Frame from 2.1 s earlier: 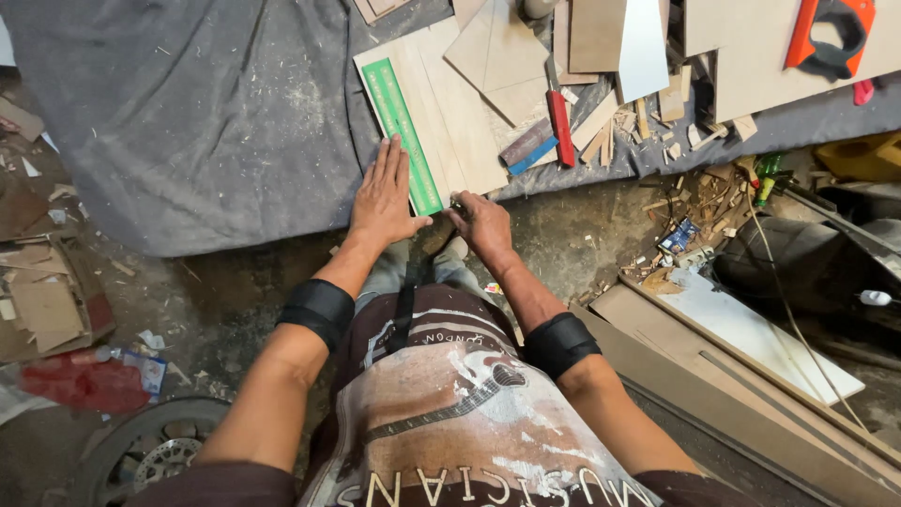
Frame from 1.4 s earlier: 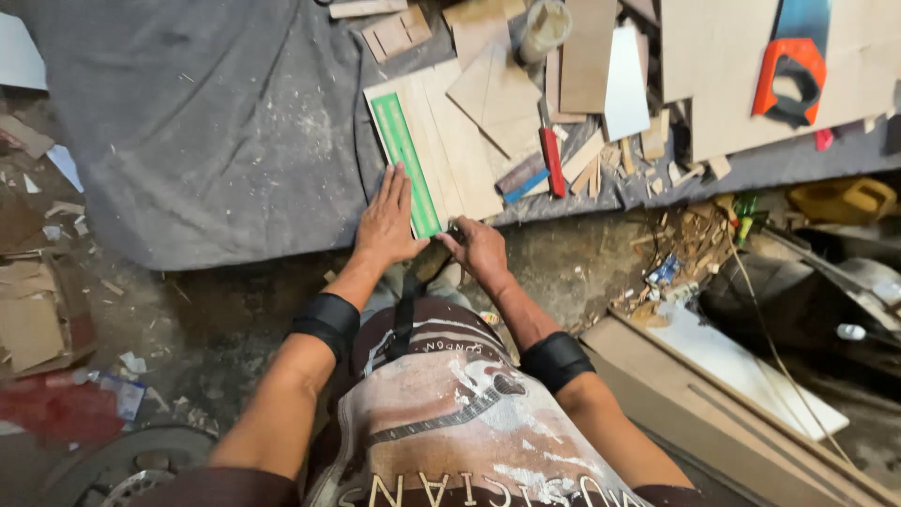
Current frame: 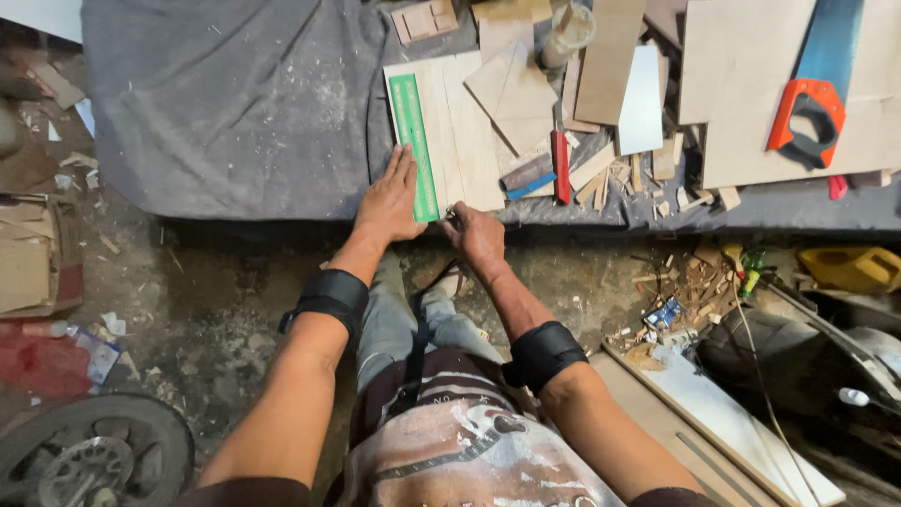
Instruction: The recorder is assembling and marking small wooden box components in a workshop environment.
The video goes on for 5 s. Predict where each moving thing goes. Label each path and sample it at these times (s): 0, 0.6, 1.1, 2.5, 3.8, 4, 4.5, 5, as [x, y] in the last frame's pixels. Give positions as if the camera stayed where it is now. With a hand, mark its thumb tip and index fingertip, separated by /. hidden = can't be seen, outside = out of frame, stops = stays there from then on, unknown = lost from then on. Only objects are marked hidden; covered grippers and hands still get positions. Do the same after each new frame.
left hand: [420, 224]/[409, 157] [425, 224]/[416, 155] [450, 130]/[420, 100] [433, 125]/[408, 104] [418, 135]/[394, 90] [417, 137]/[393, 88] [411, 135]/[401, 86] [414, 135]/[404, 89]
right hand: [442, 224]/[454, 215] [450, 234]/[437, 210] [456, 233]/[439, 209] [455, 231]/[434, 206] [457, 229]/[435, 206] [460, 233]/[435, 204] [466, 219]/[463, 193] [454, 216]/[455, 201]

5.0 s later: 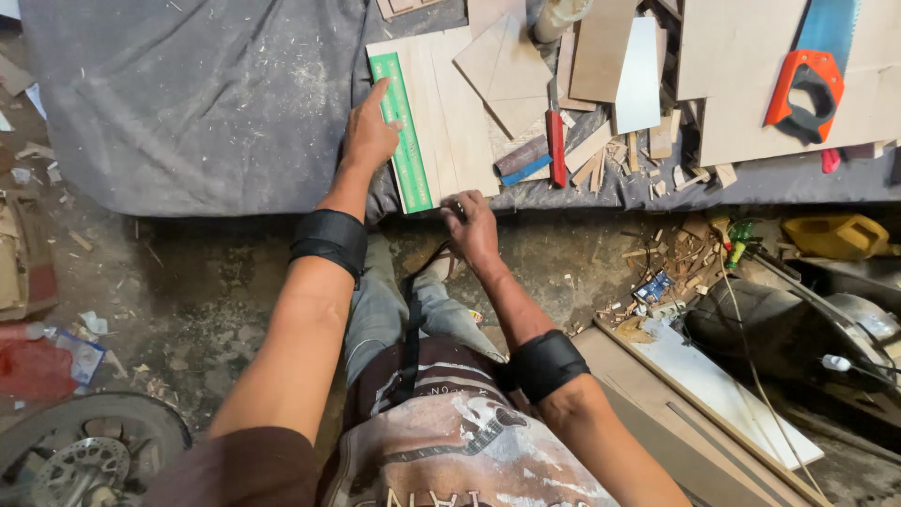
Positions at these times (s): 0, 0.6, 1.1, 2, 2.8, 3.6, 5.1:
left hand: [398, 127]/[386, 77] [399, 126]/[387, 77] [398, 127]/[386, 78] [399, 130]/[398, 69] [401, 135]/[405, 70] [401, 135]/[398, 79] [384, 109]/[398, 78]

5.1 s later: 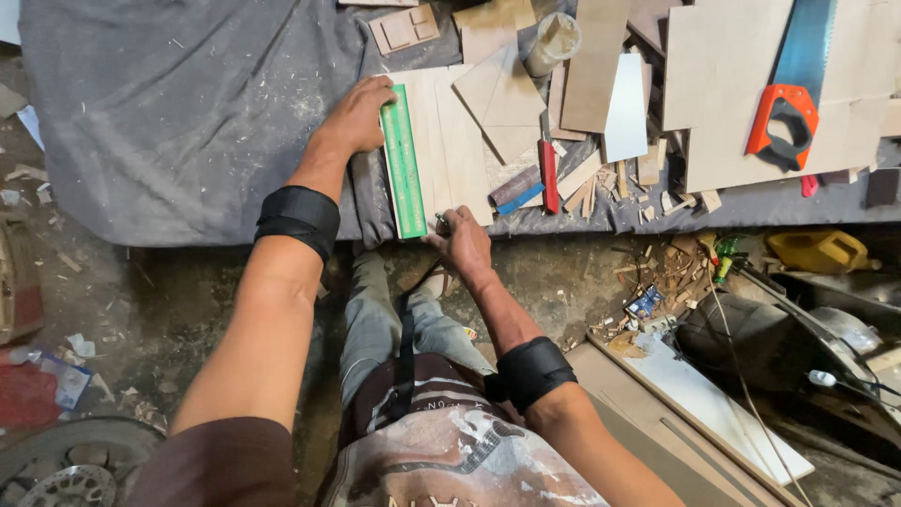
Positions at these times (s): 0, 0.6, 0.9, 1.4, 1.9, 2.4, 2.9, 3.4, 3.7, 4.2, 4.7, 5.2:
left hand: [380, 128]/[394, 98] [393, 149]/[394, 87] [391, 151]/[393, 90] [391, 150]/[393, 87] [391, 150]/[393, 88] [393, 148]/[397, 85] [393, 145]/[394, 91] [392, 139]/[396, 88] [391, 143]/[398, 88] [390, 138]/[390, 130] [389, 138]/[385, 124] [393, 137]/[385, 119]

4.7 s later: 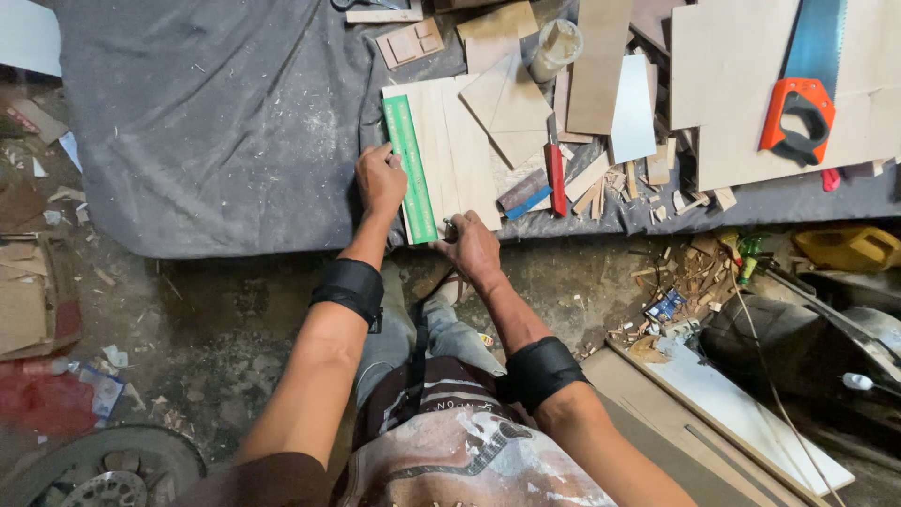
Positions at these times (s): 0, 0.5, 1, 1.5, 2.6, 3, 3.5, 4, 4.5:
black pen: [450, 230] [454, 229] [462, 233] [464, 232] [448, 232] [448, 235] [448, 235] [479, 201] [450, 127]
left hand: [395, 157]/[390, 144] [399, 156]/[390, 139] [431, 180]/[395, 144] [430, 181]/[395, 145] [432, 182]/[398, 146] [434, 183]/[399, 147] [433, 184]/[398, 148] [435, 183]/[400, 147] [425, 179]/[399, 143]
right hand: [433, 246]/[453, 235] [434, 248]/[454, 229] [448, 255]/[461, 234] [449, 252]/[463, 233] [442, 249]/[447, 227] [445, 251]/[445, 230] [444, 250]/[447, 231] [482, 204]/[480, 202] [451, 135]/[451, 120]

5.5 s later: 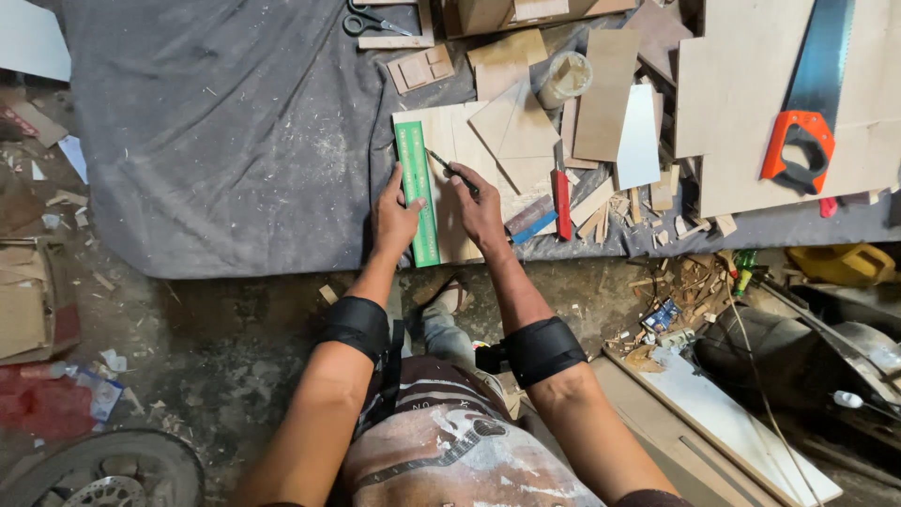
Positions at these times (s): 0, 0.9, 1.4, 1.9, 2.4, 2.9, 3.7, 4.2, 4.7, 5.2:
black pen: [452, 172] [480, 225] [477, 235] [466, 178] [451, 153] [450, 182] [462, 211] [455, 153] stops
right hand: [454, 179]/[451, 166] [484, 221]/[481, 221] [474, 231]/[472, 235] [471, 186]/[469, 180] [454, 159]/[452, 149] [451, 184]/[451, 177] [467, 226]/[464, 212] [457, 160]/[454, 149] [458, 163]/[454, 152] [455, 167]/[453, 153]

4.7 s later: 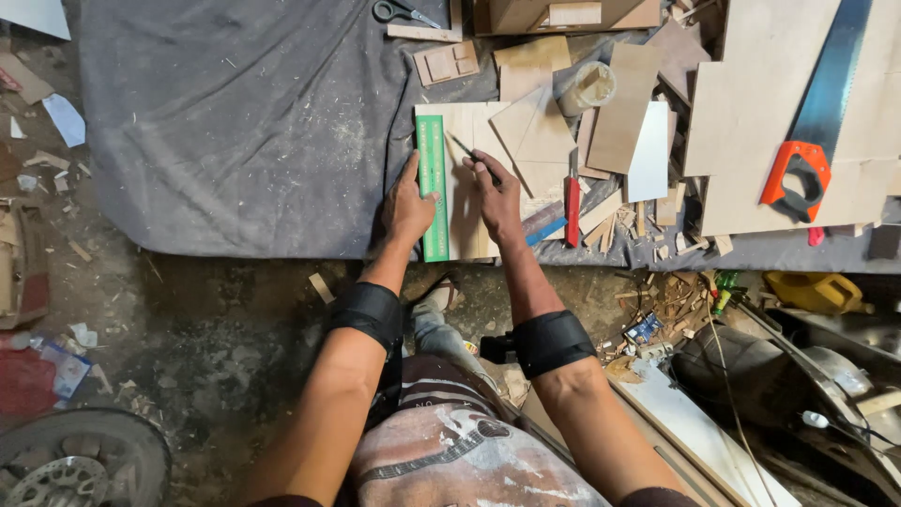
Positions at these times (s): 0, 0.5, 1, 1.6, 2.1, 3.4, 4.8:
black pen: [472, 155] [468, 158] [463, 202] [470, 263] [467, 255] [462, 170] [492, 258]
right hand: [475, 165]/[471, 154] [472, 169]/[470, 155] [468, 213]/[462, 205] [477, 281]/[474, 267] [474, 278]/[471, 260] [473, 193]/[468, 171] [498, 264]/[498, 254]

